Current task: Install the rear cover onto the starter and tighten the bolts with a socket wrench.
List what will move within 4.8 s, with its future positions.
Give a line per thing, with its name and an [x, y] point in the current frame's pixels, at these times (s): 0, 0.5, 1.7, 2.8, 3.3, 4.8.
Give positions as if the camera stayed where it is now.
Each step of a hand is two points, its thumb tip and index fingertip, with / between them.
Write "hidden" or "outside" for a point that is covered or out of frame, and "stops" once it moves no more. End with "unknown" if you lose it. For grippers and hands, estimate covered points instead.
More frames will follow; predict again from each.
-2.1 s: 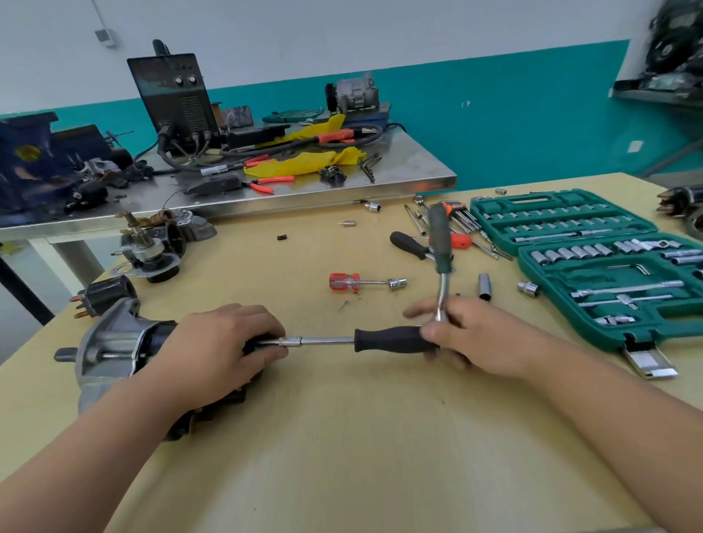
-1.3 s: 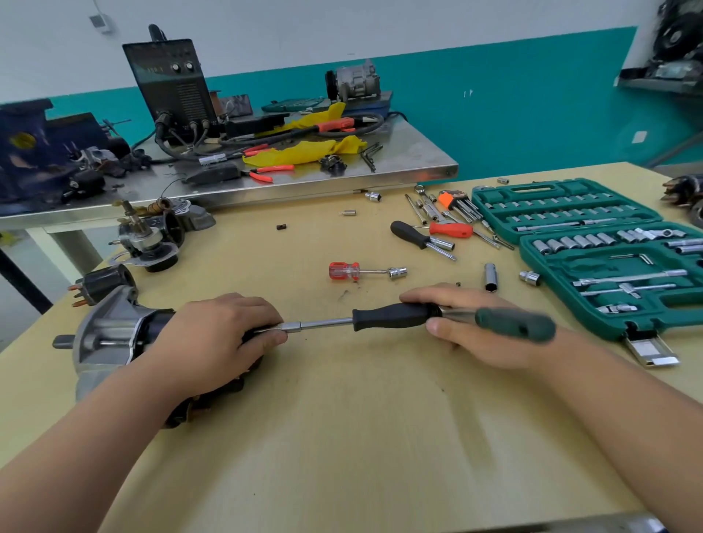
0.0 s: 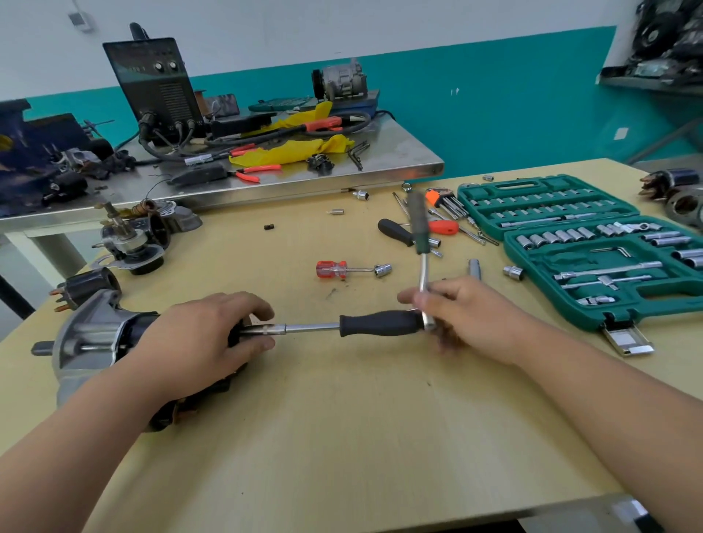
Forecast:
black-handled socket driver: [353, 324] [351, 323] [350, 324] [348, 321] [348, 323] [363, 340]
green-handled ratchet wrench: [423, 251] [424, 250] [440, 262] [455, 328] [460, 313] [466, 290]
left hand: [273, 333]/[271, 323] [269, 334]/[268, 334] [270, 336]/[267, 334] [268, 326]/[270, 328] [269, 335]/[267, 329] [248, 348]/[239, 330]
right hand: [406, 297]/[394, 308] [404, 305]/[394, 305] [409, 315]/[394, 303] [408, 330]/[388, 305] [401, 332]/[393, 302] [410, 315]/[404, 318]

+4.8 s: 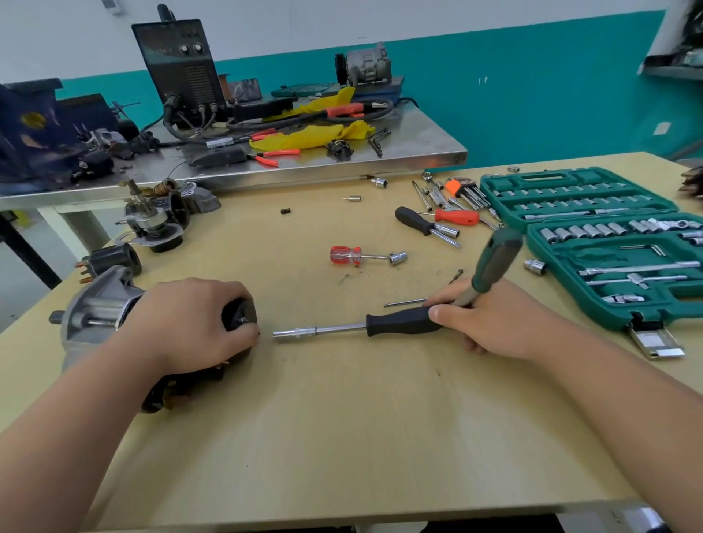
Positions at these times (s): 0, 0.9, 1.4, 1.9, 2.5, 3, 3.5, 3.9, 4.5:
starter motor: [148, 335] [148, 337] [156, 335] [154, 321] [150, 321] [158, 313] [165, 326] [165, 332] [161, 332]
black-handled socket driver: [373, 325] [351, 326] [351, 333] [352, 335] [357, 306] [363, 303] [363, 304] [365, 312] [355, 314]
green-handled ratchet wrench: [483, 280] [463, 339] [429, 266] [442, 292] [433, 248] [450, 273] [451, 269] [433, 249] [426, 250]
left hand: [259, 327]/[251, 309] [234, 278]/[231, 293] [257, 288]/[250, 293] [287, 326]/[284, 324] [289, 309]/[300, 280] [300, 310]/[299, 287] [299, 313]/[290, 307] [299, 320]/[296, 319] [294, 326]/[284, 317]
right hand: [423, 303]/[417, 305] [403, 339]/[396, 317] [405, 291]/[417, 317] [410, 339]/[404, 328] [414, 289]/[409, 279] [420, 289]/[417, 283] [420, 288]/[416, 284] [423, 276]/[424, 302] [414, 287]/[413, 300]

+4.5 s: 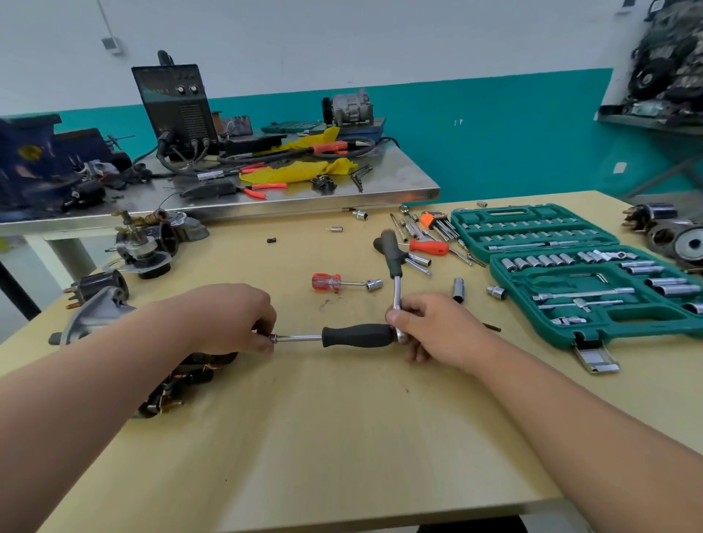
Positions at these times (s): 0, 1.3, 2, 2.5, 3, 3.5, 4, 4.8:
starter motor: [148, 354] [139, 361] [121, 342] [121, 340] [123, 335] [115, 337] [113, 337] [102, 339]
black-handled socket driver: [333, 336] [324, 330] [315, 337] [309, 335] [309, 336] [304, 338] [302, 340] [293, 343]
green-handled ratchet wrench: [397, 277] [402, 291] [388, 320] [374, 299] [381, 272] [379, 282] [368, 278] [370, 285]
left hand: [275, 348]/[266, 340] [264, 342]/[264, 339] [260, 343]/[252, 333] [259, 335]/[254, 325] [257, 337]/[256, 332] [246, 339]/[244, 329] [244, 356]/[241, 334] [232, 345]/[235, 334]
right hand: [386, 311]/[385, 323] [378, 319]/[372, 312] [366, 336]/[356, 329] [360, 332]/[352, 330] [362, 313]/[361, 329] [359, 315]/[358, 331] [352, 317]/[348, 327] [348, 314]/[350, 334]

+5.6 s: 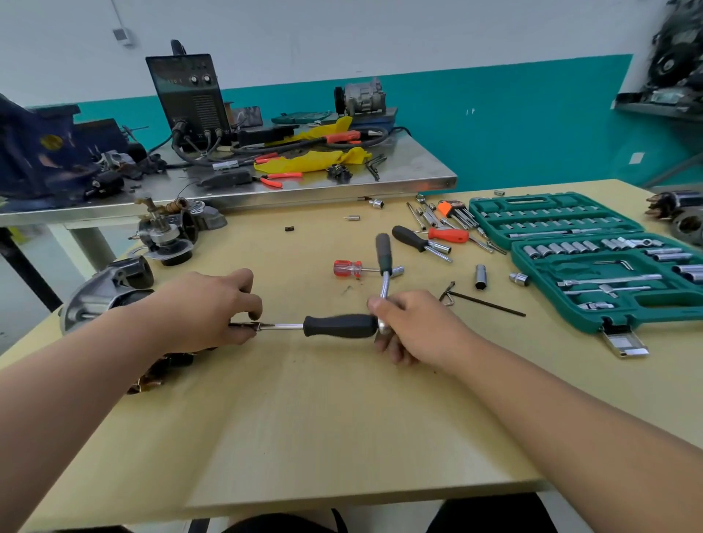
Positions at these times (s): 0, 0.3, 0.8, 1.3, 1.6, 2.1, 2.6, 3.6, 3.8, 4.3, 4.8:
starter motor: [132, 319] [128, 320] [125, 320] [129, 321] [130, 325] [200, 318] [196, 320] [182, 323] [175, 326] [182, 330] [190, 345]
black-handled socket driver: [314, 325] [303, 326] [304, 331] [291, 337] [283, 345] [378, 318] [386, 322] [371, 321] [368, 323] [379, 345] [367, 350]
green-handled ratchet wrench: [386, 277] [379, 259] [380, 281] [376, 272] [380, 277] [453, 260] [454, 265] [468, 283] [462, 255] [452, 272] [451, 289]
left hand: [256, 330]/[254, 317] [254, 339]/[254, 312] [251, 334]/[250, 309] [247, 335]/[247, 305] [245, 330]/[236, 302] [297, 298]/[291, 280] [294, 290]/[285, 279] [276, 294]/[271, 282] [269, 295]/[264, 286] [282, 302]/[273, 288] [286, 318]/[266, 315]
right hand: [368, 300]/[368, 321] [361, 307]/[361, 327] [360, 313]/[365, 335] [362, 311]/[363, 326] [364, 323]/[359, 330] [432, 299]/[425, 308] [429, 302]/[420, 301] [433, 307]/[420, 293] [429, 292]/[422, 288] [413, 290]/[422, 319] [411, 304]/[397, 326]

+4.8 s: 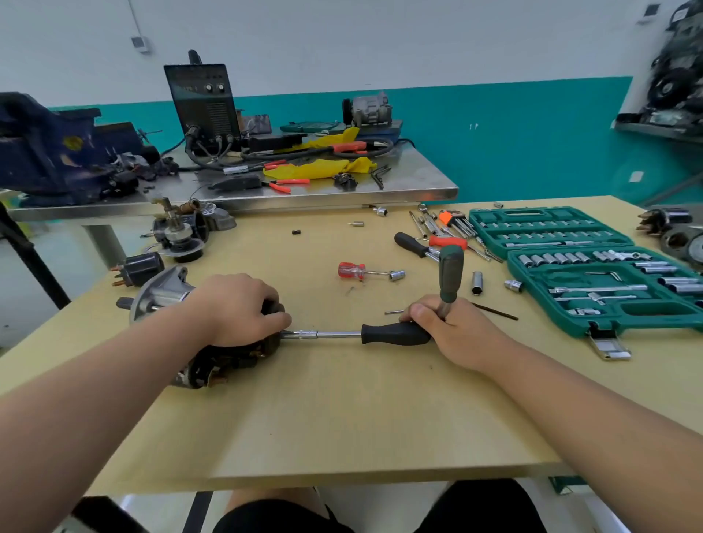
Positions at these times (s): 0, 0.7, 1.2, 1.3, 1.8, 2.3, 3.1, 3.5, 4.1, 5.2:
starter motor: [203, 335] [176, 350] [174, 352] [172, 353] [175, 355] [191, 345] [273, 321] [270, 317] [276, 309] [275, 321]
black-handled socket driver: [370, 334] [356, 346] [358, 355] [357, 351] [353, 355] [385, 347] [385, 347] [385, 332] hidden [386, 300]
green-handled ratchet wrench: [448, 291] [442, 275] [460, 388] [462, 358] [466, 314] [489, 284] [410, 281] [406, 271] stops
left hand: [293, 314]/[274, 311] [261, 315]/[254, 320] [260, 317]/[254, 320] [256, 316]/[249, 317] [259, 315]/[250, 316] [274, 309]/[260, 311] [283, 253]/[275, 257] [211, 259]/[217, 248] [221, 245]/[227, 244] [329, 303]/[308, 281]
right hand: [410, 303]/[397, 324] [406, 308]/[391, 335] [401, 350]/[386, 334] [406, 322]/[393, 328] [402, 323]/[404, 348] [431, 297]/[434, 316] [416, 267]/[427, 275] [376, 329]/[369, 313] [343, 299]/[332, 269] [371, 298]/[355, 269]

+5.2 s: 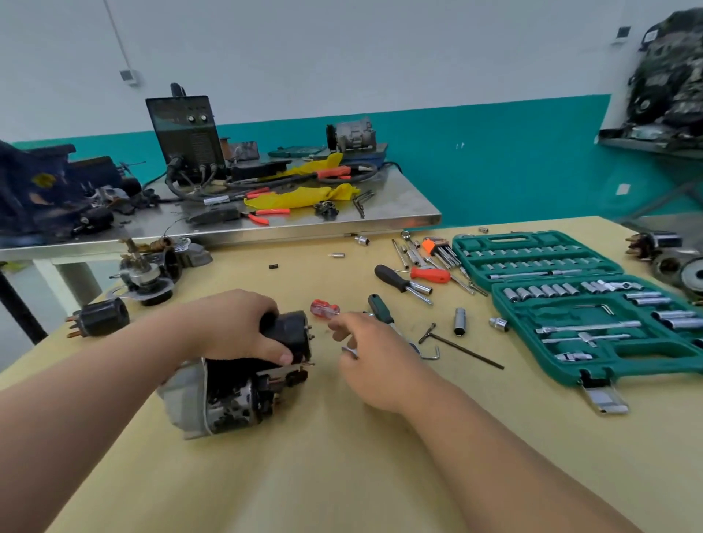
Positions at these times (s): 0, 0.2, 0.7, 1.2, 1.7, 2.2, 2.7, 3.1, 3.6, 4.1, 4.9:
starter motor: [234, 379] [234, 343] [249, 334] [234, 311] [259, 303] [254, 302] [249, 304] [249, 304] [270, 304] [267, 304] [274, 305]
black-handled socket driver: [354, 354] [379, 376] [411, 391] stops
small metal nut: hidden hidden hidden hidden hidden hidden hidden [317, 253] [301, 247] [288, 240] [305, 251]
left hand: [293, 356]/[274, 329] [280, 316]/[252, 279] [284, 318]/[254, 268] [260, 287]/[242, 247] [240, 269]/[246, 255] [239, 268]/[246, 259] [233, 271]/[239, 259] [227, 273]/[237, 259] [260, 269]/[263, 245] [258, 270]/[259, 247] [266, 273]/[268, 250]
right hand: [341, 348]/[323, 315] [358, 329]/[345, 307] [287, 275]/[265, 307] [313, 292]/[290, 297] [375, 280]/[381, 283] [359, 303]/[370, 301] [353, 303]/[355, 306] [322, 259]/[302, 246] [299, 257]/[277, 241] [288, 252]/[268, 241] [301, 260]/[285, 255]

